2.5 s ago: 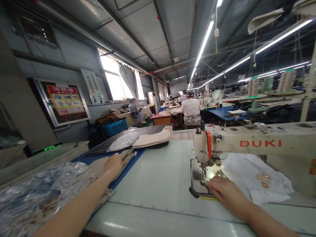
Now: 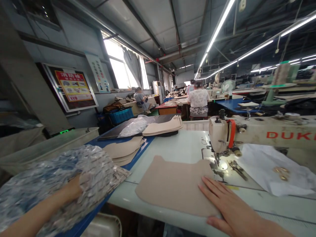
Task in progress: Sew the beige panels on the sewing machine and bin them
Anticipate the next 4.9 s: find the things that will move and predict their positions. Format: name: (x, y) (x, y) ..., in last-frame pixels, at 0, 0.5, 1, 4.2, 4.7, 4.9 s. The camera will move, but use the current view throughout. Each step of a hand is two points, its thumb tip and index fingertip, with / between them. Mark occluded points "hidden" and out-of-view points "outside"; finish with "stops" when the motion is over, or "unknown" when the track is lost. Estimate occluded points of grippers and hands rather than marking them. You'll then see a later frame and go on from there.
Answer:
right hand: (209, 222)/(200, 187) (209, 221)/(200, 184) (203, 210)/(199, 180) unknown

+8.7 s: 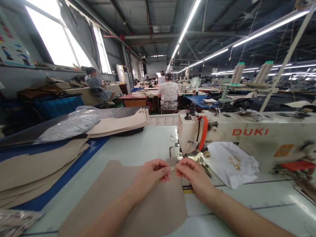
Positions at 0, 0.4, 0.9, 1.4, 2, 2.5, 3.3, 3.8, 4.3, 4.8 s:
beige fabric panel: (128, 197) (128, 197) (128, 197) (128, 197) (128, 197) (128, 197) (128, 197) (128, 197) (129, 198) (123, 218)
small beige strap: (172, 169) (172, 170) (171, 168) (170, 172) (172, 176) (173, 173) (174, 172) (174, 172) (177, 173) (176, 175)
small gold metal ring: (175, 168) (174, 170) (174, 168) (174, 172) (171, 176) (171, 173) (172, 172) (172, 172) (173, 173) (173, 176)
left hand: (173, 169)/(168, 171) (172, 172)/(169, 172) (176, 172)/(173, 171) (174, 177)/(173, 173) (171, 178)/(169, 180) (171, 175)/(169, 176) (172, 174)/(170, 174) (173, 173)/(173, 178) (167, 172)/(170, 168) (168, 185)/(171, 174)
right hand: (177, 165)/(179, 168) (175, 169)/(178, 170) (174, 169)/(176, 168) (175, 174)/(175, 173) (169, 181)/(175, 176) (176, 174)/(177, 177) (176, 175)/(175, 175) (177, 175)/(175, 174) (181, 175)/(180, 177) (176, 179)/(181, 181)

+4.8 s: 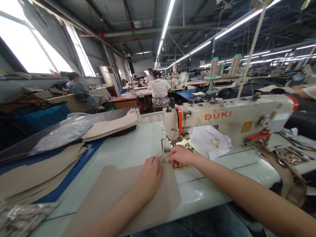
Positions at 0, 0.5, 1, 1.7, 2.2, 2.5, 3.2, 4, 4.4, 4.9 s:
beige fabric panel: (126, 196) (127, 196) (129, 194) (130, 192) (131, 189) (132, 187) (134, 186) (136, 183) (144, 173) (144, 170)
small beige strap: (166, 159) (168, 157) (170, 157) (171, 159) (169, 158) (169, 158) (169, 158) (172, 156) (175, 150) (175, 148)
left hand: (161, 168)/(162, 160) (166, 159)/(168, 164) (165, 160)/(168, 164) (166, 160)/(170, 163) (168, 160)/(169, 164) (168, 159)/(169, 164) (168, 159)/(170, 163) (171, 158)/(174, 160) (175, 151)/(178, 152) (175, 151)/(177, 151)
right hand: (167, 162)/(170, 162) (170, 160)/(171, 161) (175, 160)/(171, 162) (180, 172)/(179, 173) (172, 174)/(173, 175) (172, 174)/(171, 174) (172, 169)/(171, 169) (175, 166)/(176, 165) (179, 158)/(179, 159) (179, 158)/(177, 157)

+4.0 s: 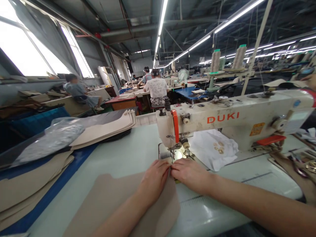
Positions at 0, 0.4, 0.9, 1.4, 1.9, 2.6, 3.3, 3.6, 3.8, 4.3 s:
beige fabric panel: (126, 204) (137, 189) (137, 185) (137, 183) (136, 193) (136, 190) (138, 184) (139, 185) (138, 185) (128, 195)
small beige strap: (170, 165) (174, 158) (174, 156) (174, 156) (174, 158) (173, 159) (173, 157) (173, 157) (173, 158) (170, 163)
left hand: (169, 169)/(173, 170) (173, 160)/(177, 160) (173, 159)/(176, 159) (173, 159)/(176, 160) (172, 160)/(175, 159) (173, 162)/(175, 161) (172, 160)/(174, 158) (172, 160)/(175, 157) (172, 160)/(175, 157) (168, 166)/(172, 161)
right hand: (174, 178)/(175, 177) (178, 168)/(178, 168) (178, 167)/(176, 166) (178, 167)/(176, 166) (178, 171)/(176, 169) (177, 172)/(177, 172) (177, 168)/(176, 169) (177, 169)/(176, 169) (177, 170)/(176, 170) (175, 176)/(175, 177)

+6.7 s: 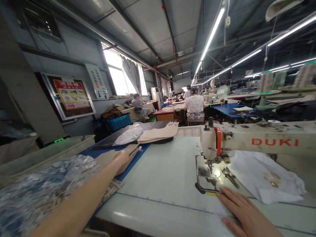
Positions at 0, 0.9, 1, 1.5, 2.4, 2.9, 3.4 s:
beige fabric panel: hidden (164, 191) (169, 195) (174, 196) (170, 194) (166, 183) (166, 183)
small beige strap: hidden hidden hidden hidden hidden (161, 203) (190, 191)

